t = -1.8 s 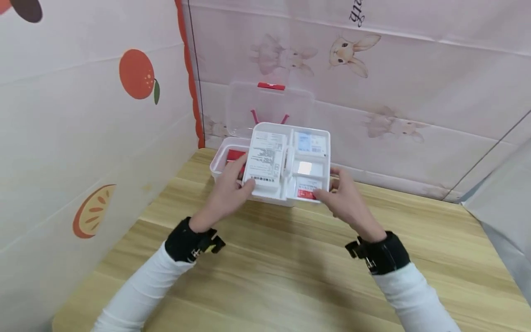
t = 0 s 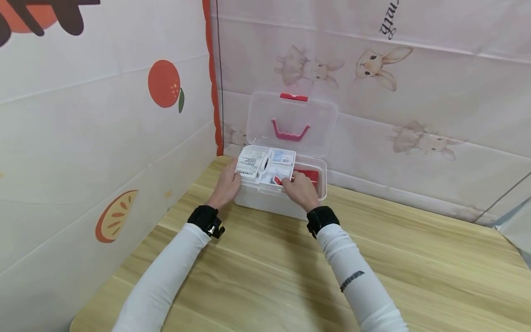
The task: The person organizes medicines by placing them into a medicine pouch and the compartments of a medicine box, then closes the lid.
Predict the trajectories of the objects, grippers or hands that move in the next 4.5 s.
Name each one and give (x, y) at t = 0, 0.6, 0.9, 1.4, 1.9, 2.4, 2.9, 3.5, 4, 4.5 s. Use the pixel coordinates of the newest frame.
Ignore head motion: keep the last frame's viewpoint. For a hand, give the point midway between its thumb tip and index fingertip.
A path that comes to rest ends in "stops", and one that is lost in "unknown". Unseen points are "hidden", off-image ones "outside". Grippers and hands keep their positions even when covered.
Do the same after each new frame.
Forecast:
white first aid box with clear lid and red handle: (280, 184) (280, 184) (280, 184) (280, 184) (280, 184) (280, 179) (280, 172) (283, 167) (278, 169) (277, 170)
left hand: (234, 163) (236, 166) (236, 166) (222, 163) (238, 139) (243, 145) (246, 136) (246, 137) (242, 151) (238, 151)
right hand: (282, 180) (282, 184) (283, 185) (320, 181) (327, 159) (319, 164) (324, 158) (323, 156) (320, 159) (311, 169)

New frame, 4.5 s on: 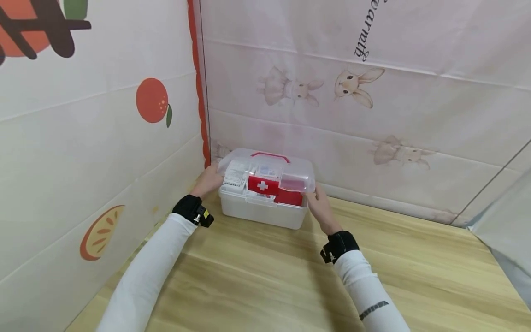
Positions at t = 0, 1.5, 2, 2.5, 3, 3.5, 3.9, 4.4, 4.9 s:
white compartment tray with medicines: (250, 181) (250, 181) (250, 181) (250, 181) (250, 181) (258, 184) (273, 189) (294, 202) (309, 215)
white first aid box with clear lid and red handle: (266, 189) (269, 190) (269, 192) (268, 192) (269, 192) (272, 192) (287, 198) (309, 209) (325, 220)
left hand: (223, 170) (230, 173) (231, 179) (232, 182) (232, 186) (234, 188) (248, 194) (267, 205) (281, 217)
right hand: (299, 184) (275, 201) (284, 205) (313, 198) (296, 199) (300, 201) (317, 208) (340, 221) (360, 236)

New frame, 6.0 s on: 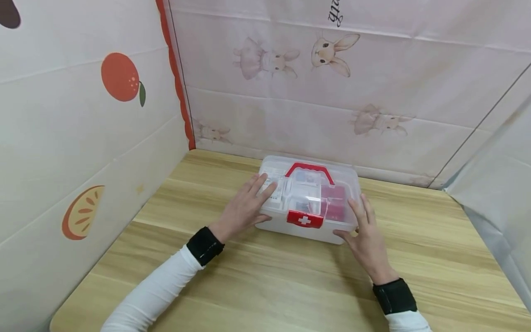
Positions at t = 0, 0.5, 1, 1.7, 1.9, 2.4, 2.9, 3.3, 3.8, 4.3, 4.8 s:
left hand: (270, 202) (269, 201) (282, 204) (288, 205) (289, 208) (293, 207) (293, 203) (294, 202) (294, 202) (294, 203) (290, 204)
right hand: (338, 217) (339, 217) (327, 216) (315, 212) (315, 218) (315, 211) (315, 208) (315, 207) (314, 209) (314, 209) (321, 210)

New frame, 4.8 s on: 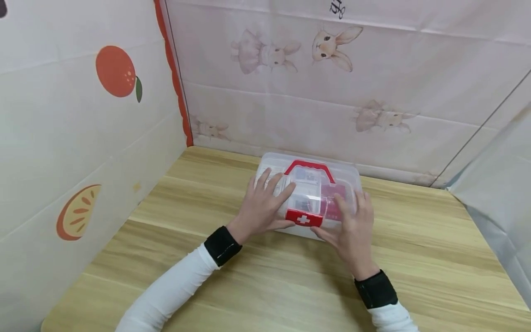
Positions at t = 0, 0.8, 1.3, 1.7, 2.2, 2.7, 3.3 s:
white compartment tray with medicines: (291, 194) (290, 195) (285, 194) (270, 192) (254, 175) (250, 163) (250, 161)
white first aid box with clear lid and red handle: (307, 196) (307, 198) (302, 198) (287, 194) (270, 179) (266, 168) (267, 167)
left hand: (289, 203) (279, 206) (275, 205) (260, 203) (247, 185) (244, 172) (244, 170)
right hand: (321, 210) (331, 215) (326, 213) (309, 206) (293, 186) (286, 173) (286, 171)

